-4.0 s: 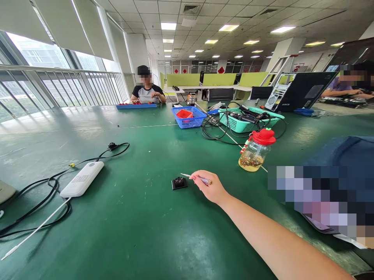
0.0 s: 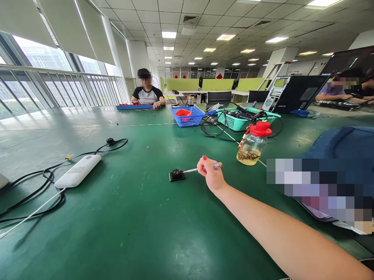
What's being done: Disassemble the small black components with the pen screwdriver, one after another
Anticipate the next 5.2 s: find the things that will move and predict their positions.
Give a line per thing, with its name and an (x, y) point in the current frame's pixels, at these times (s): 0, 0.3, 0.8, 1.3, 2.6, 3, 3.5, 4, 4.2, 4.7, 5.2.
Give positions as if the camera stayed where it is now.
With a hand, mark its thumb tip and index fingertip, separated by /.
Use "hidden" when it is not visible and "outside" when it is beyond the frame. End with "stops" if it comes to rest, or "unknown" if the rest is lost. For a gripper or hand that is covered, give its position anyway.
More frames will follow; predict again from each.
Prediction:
pen screwdriver with clear purple handle: (202, 169) (201, 169) (198, 170) (196, 171) stops
right hand: (203, 155)/(201, 172) (201, 157)/(198, 174) (198, 159)/(195, 175) (197, 160)/(193, 175) (189, 170)/(191, 178) (187, 171)/(189, 178) (186, 171)/(189, 178) (187, 171)/(189, 177) (188, 170)/(189, 176) (192, 169)/(191, 174) (191, 171)/(190, 177)

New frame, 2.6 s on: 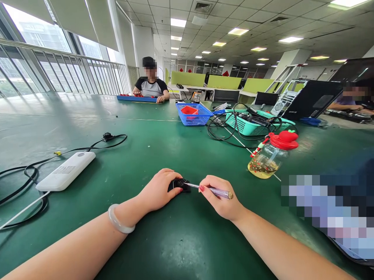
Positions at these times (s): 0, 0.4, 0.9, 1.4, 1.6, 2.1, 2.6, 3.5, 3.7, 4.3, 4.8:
pen screwdriver with clear purple handle: (208, 189) (206, 189) (205, 188) (204, 187) (205, 185) (208, 184) (207, 188) (204, 196) (205, 197) (204, 195) (197, 201)
left hand: (182, 188)/(183, 181) (179, 187)/(181, 181) (178, 188)/(180, 181) (179, 186)/(180, 180) (179, 187)/(181, 180) (179, 188)/(181, 180) (179, 188)/(181, 181) (178, 187)/(180, 175) (175, 186)/(179, 174) (177, 188)/(180, 179) (177, 188)/(179, 178)
right hand: (200, 185)/(201, 195) (197, 186)/(199, 195) (196, 186)/(198, 194) (197, 186)/(198, 192) (199, 185)/(198, 191) (203, 184)/(201, 190) (202, 187)/(200, 193) (200, 197)/(196, 200) (201, 196)/(198, 200) (199, 197)/(198, 200) (193, 204)/(192, 207)

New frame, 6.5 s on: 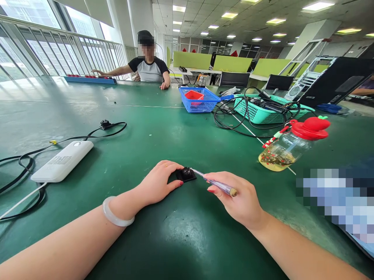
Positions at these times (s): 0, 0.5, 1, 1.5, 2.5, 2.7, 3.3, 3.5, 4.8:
pen screwdriver with clear purple handle: (213, 180) (215, 180) (217, 181) (218, 184) (205, 192) (217, 191) (214, 185) (215, 183) (214, 177)
small black component with metal contacts: (187, 171) (188, 171) (183, 156) stops
right hand: (209, 185)/(204, 179) (212, 183)/(207, 180) (215, 184)/(209, 180) (217, 187)/(209, 185) (201, 198)/(196, 193) (215, 195)/(208, 193) (211, 185)/(209, 189) (211, 180)/(209, 188) (215, 164)/(213, 176)

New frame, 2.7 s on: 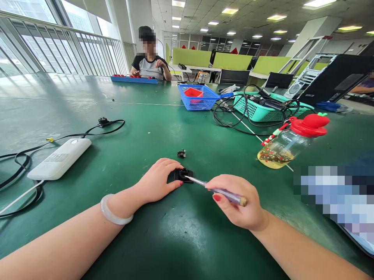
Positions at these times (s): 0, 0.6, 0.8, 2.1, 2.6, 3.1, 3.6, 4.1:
pen screwdriver with clear purple handle: (215, 188) (212, 182) (213, 181) (212, 174) (208, 190) (207, 191) (215, 185) (206, 184)
right hand: (214, 192)/(206, 191) (209, 182)/(207, 186) (210, 177)/(207, 185) (214, 162)/(212, 174) (203, 191)/(201, 196) (201, 192)/(198, 196) (212, 186)/(206, 187) (200, 190)/(195, 185)

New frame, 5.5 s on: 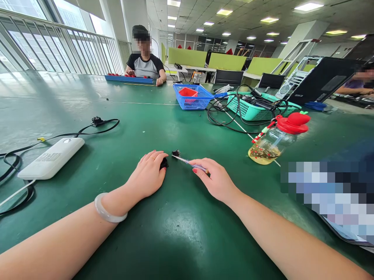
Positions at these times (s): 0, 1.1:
pen screwdriver with clear purple handle: (191, 163) (198, 155)
black square plastic base: (162, 163) (165, 170)
small black component with metal contacts: (175, 153) (173, 166)
left hand: (164, 167)/(167, 156) (175, 170)/(176, 163)
right hand: (195, 169)/(188, 165) (211, 153)/(203, 153)

